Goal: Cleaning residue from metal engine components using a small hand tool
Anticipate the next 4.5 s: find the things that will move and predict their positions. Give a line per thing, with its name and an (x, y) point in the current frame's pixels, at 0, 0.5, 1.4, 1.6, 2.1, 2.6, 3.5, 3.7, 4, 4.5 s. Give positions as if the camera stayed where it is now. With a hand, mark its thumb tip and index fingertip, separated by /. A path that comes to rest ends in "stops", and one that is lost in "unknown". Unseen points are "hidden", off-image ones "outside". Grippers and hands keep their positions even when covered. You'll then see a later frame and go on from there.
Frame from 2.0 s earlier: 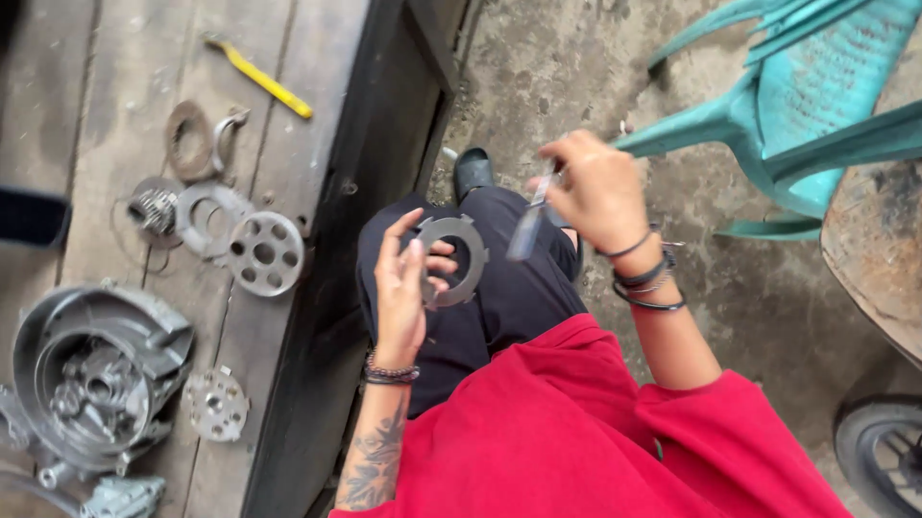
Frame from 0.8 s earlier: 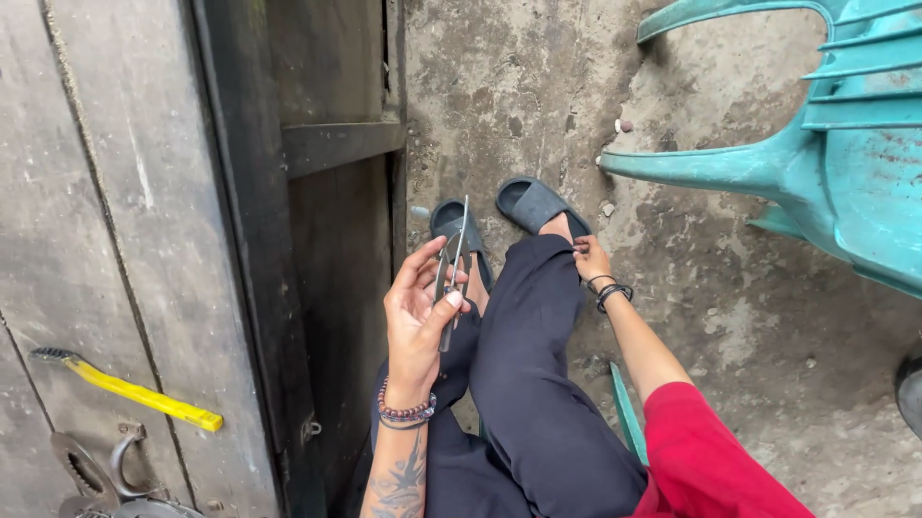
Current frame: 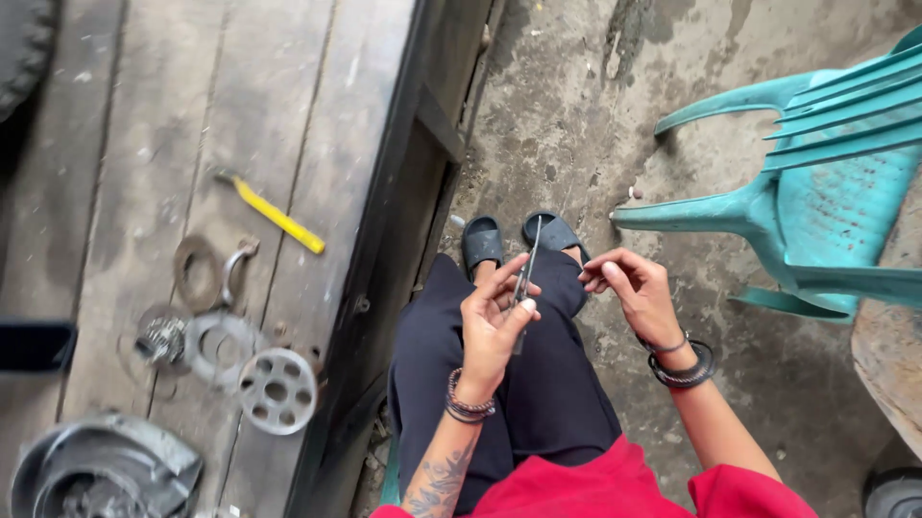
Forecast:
tabbed metal clutch ring: (519, 288) outside outside outside outside outside outside outside outside outside
blue-handled screwdriver: (526, 285) (485, 461) outside outside outside outside outside outside outside outside
left hand: (534, 300)/(522, 255) outside/(472, 486) outside outside outside outside outside outside outside outside
right hand: (604, 261)/(585, 265) (491, 444)/(498, 446) outside outside outside outside outside outside outside outside/(468, 513)

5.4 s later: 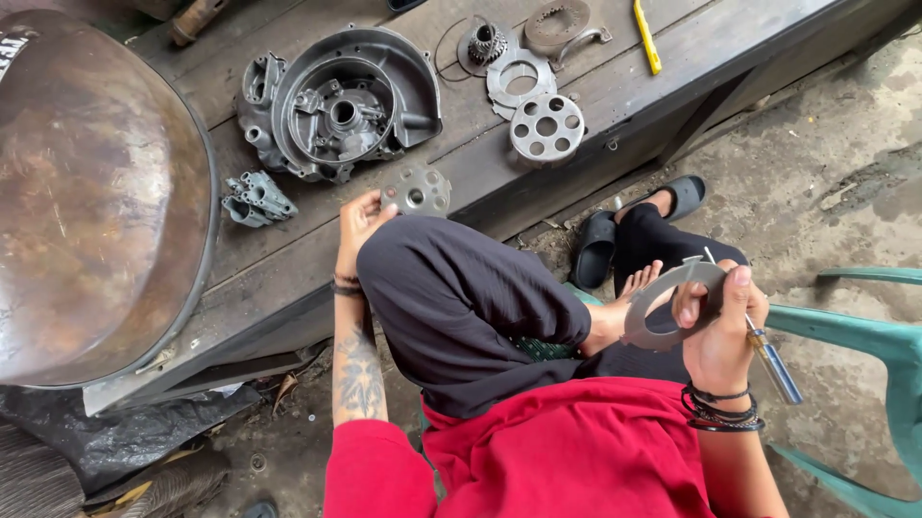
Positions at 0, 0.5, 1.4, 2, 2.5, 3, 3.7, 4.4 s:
tabbed metal clutch ring: (674, 305) (670, 293) (686, 230) (617, 178) (596, 171) (587, 175) (581, 175) (576, 183)
blue-handled screwdriver: (755, 334) (746, 319) (769, 290) (687, 266) (669, 258) (658, 251) (653, 250) (648, 254)
left hand: (397, 207)/(396, 192) (382, 264)/(379, 273) (675, 228)/(693, 237) (607, 160)/(656, 194) (596, 163)/(656, 162) (589, 169)/(649, 159) (580, 169)/(640, 164) (576, 189)/(635, 160)
right hand: (746, 267)/(699, 297) (737, 258)/(695, 289) (805, 217)/(731, 199) (649, 211)/(631, 206) (622, 213)/(640, 204) (617, 196)/(631, 207) (605, 200)/(621, 213) (604, 199)/(620, 208)

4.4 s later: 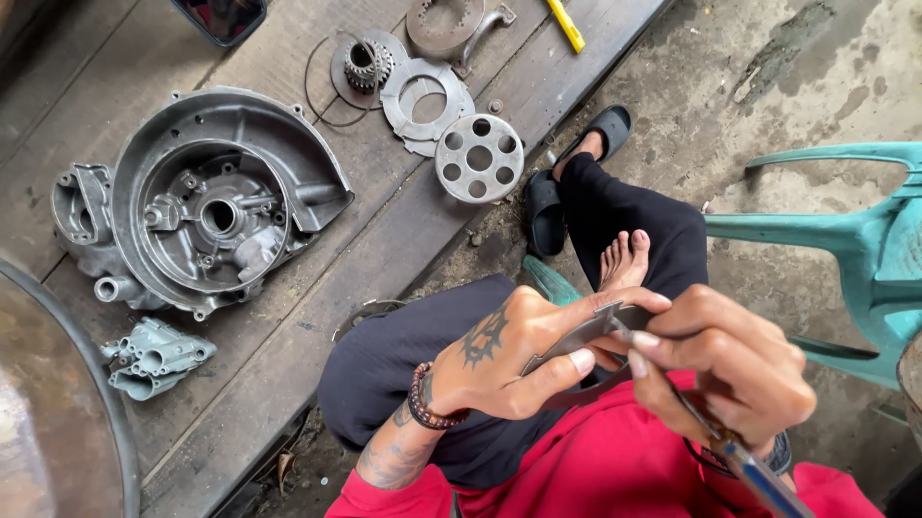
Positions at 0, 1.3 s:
tabbed metal clutch ring: (591, 345) (605, 327)
blue-handled screwdriver: (720, 436) (742, 409)
left hand: (596, 359)/(657, 298) (609, 344)/(663, 280)

